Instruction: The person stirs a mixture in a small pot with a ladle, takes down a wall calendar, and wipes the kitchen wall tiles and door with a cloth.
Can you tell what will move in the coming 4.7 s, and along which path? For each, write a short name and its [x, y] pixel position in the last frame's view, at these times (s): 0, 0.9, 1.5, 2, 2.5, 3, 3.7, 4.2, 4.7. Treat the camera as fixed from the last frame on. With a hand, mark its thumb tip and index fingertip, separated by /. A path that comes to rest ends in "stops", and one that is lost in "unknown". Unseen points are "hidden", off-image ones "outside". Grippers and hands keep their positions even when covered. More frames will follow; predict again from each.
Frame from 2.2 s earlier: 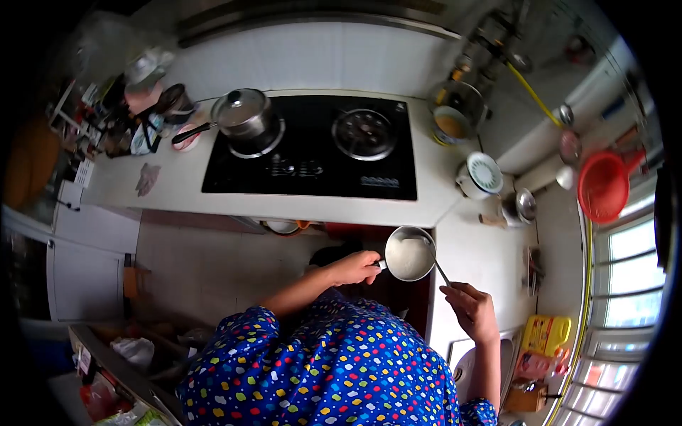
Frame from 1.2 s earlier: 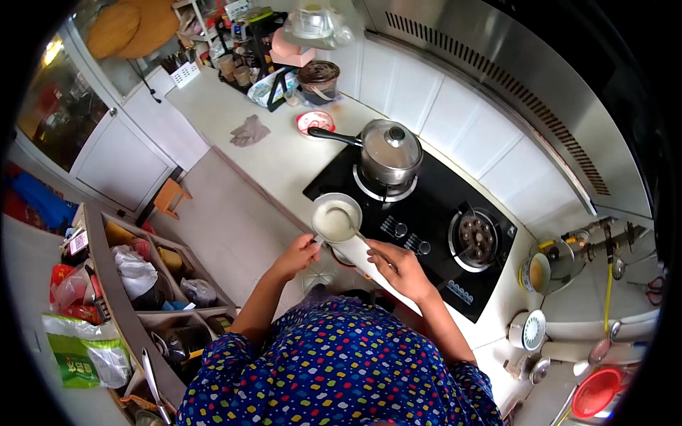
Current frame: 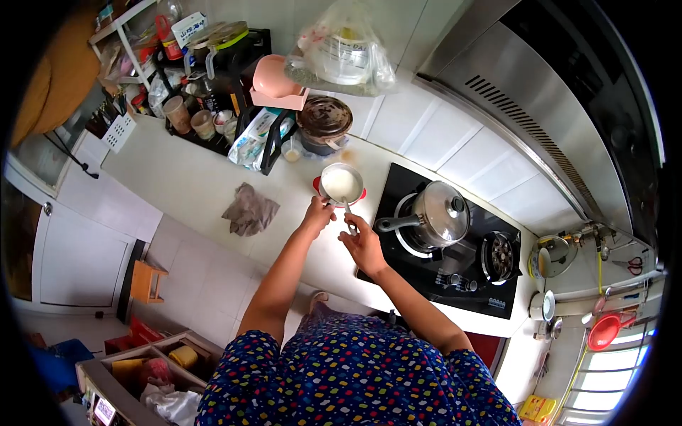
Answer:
grey cloth: [250, 210] [251, 217] [277, 349] [197, 393] [128, 417] [102, 391] [86, 354] [116, 395] [115, 411]
left hand: [333, 206]/[328, 201] [270, 229]/[267, 216] [256, 347]/[269, 338] [195, 399]/[198, 389] outside outside outside outside outside
right hand: [342, 235]/[349, 216] [357, 259]/[368, 232] [295, 334]/[286, 324] [196, 390]/[186, 381] [131, 425]/[120, 424] [99, 390]/[93, 393] [86, 362]/[86, 358] [123, 401]/[120, 401] [109, 415]/[109, 415]

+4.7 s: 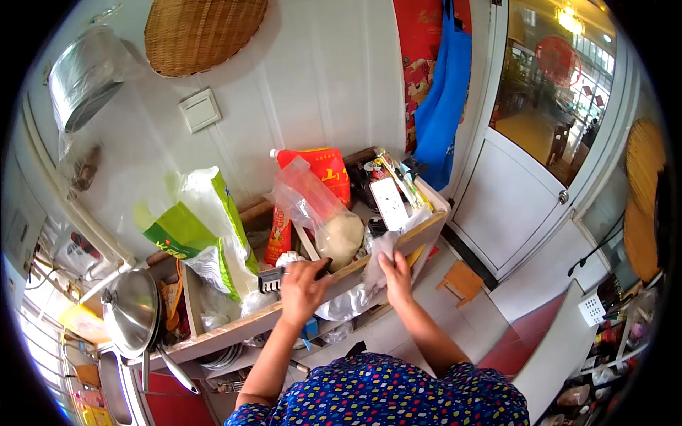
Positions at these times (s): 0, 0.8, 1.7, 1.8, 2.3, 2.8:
grey cloth: [379, 259] [292, 54] [342, 102] [327, 42] [377, 88] [312, 80]
left hand: [328, 280]/[322, 262] [303, 62]/[293, 38] [339, 114]/[353, 105] [334, 57]/[338, 38] [375, 96]/[388, 88] [330, 93]/[329, 72]
right hand: [380, 255]/[378, 247] [454, 186]/[449, 179] [489, 145]/[485, 144] [486, 140]/[482, 139] [468, 129]/[463, 127] [447, 77]/[444, 72]

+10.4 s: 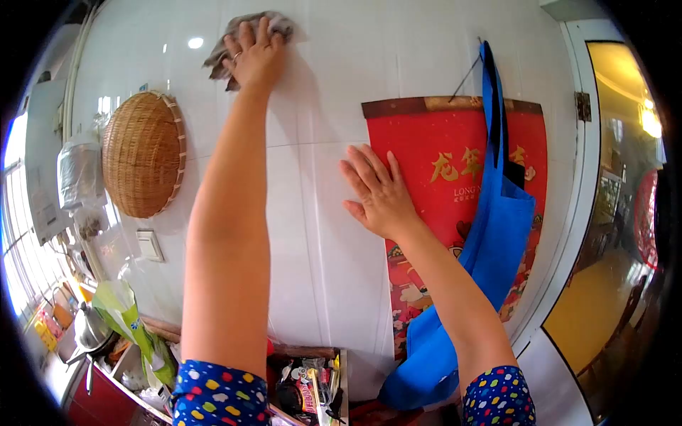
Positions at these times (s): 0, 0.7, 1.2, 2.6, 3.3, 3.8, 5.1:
grey cloth: [247, 45] [311, 93] [333, 208] [335, 251] [509, 340] [488, 339] [527, 330]
blue and black aprons: [490, 256] [490, 256] [490, 256] [490, 256] [490, 256] [482, 284] [512, 280]
red wall calendar: [453, 208] [453, 208] [453, 208] [453, 208] [453, 208] [430, 222] [422, 258]
left hand: [282, 35]/[271, 17] [330, 115]/[336, 87] [332, 237]/[351, 218] [331, 264]/[351, 257] [494, 321]/[504, 299] [413, 252]/[381, 237] [360, 230]/[356, 217]
right hand: [349, 201]/[346, 162] [352, 201]/[348, 164] [447, 367]/[443, 355] outside [524, 335]/[516, 325] [489, 325]/[495, 303] [535, 305]/[535, 303]

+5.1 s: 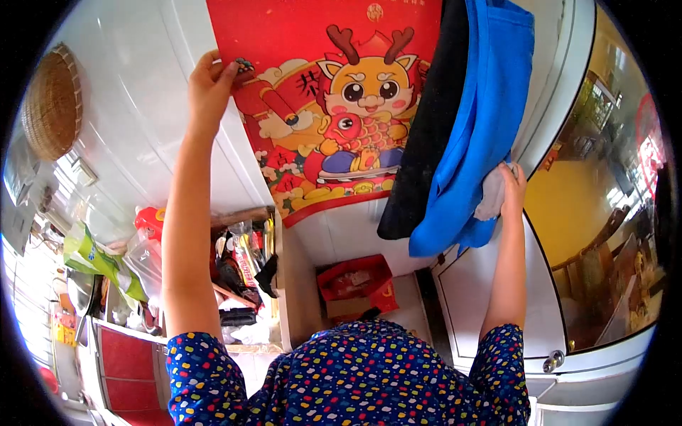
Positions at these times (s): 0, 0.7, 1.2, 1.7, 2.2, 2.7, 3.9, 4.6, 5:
grey cloth: [493, 193] [405, 228] [499, 99] outside [495, 152] [505, 66] [493, 101] [491, 131] [487, 136]
blue and black aprons: [469, 122] [355, 117] [329, 116] [326, 102] [332, 117] [338, 130] [329, 130] [333, 124] [333, 125]
red wall calendar: [346, 91] [411, 44] stops
left hand: [232, 62]/[231, 51] [409, 117]/[427, 100] [349, 82]/[356, 37] [346, 76]/[348, 43] [343, 78]/[346, 46] [343, 76]/[348, 47] [353, 76]/[356, 47] stops
right hand: [503, 163]/[504, 162] [396, 207]/[399, 188] [497, 108]/[505, 95] outside [482, 153]/[500, 146] [496, 78]/[515, 54] [480, 109]/[495, 93] [489, 137]/[504, 121] [482, 140]/[490, 127]

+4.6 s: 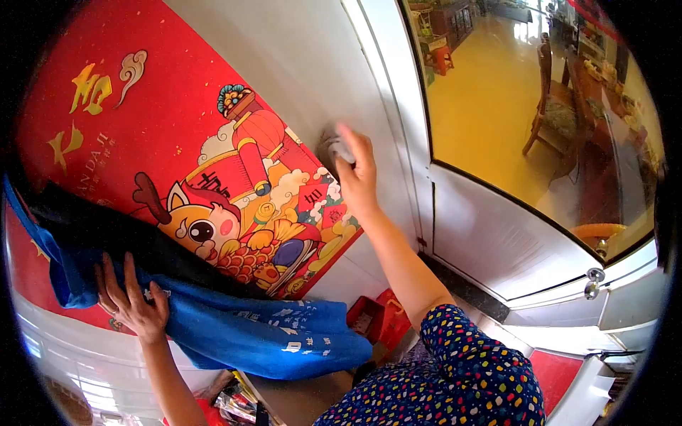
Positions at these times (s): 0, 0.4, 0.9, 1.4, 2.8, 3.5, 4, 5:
grey cloth: [336, 148] [335, 159] [351, 108] [363, 161] hidden [51, 92] hidden hidden
blue and black aprons: [192, 304] [192, 305] [189, 301] [195, 311] [204, 243] [138, 284] [126, 382] [140, 423]
red wall calendar: [176, 176] [176, 176] [176, 176] [176, 176] [176, 176] [176, 176] [176, 176] [135, 210]
right hand: [341, 154]/[340, 123] [335, 169]/[330, 147] [350, 123]/[355, 95] [363, 161]/[371, 143] unknown

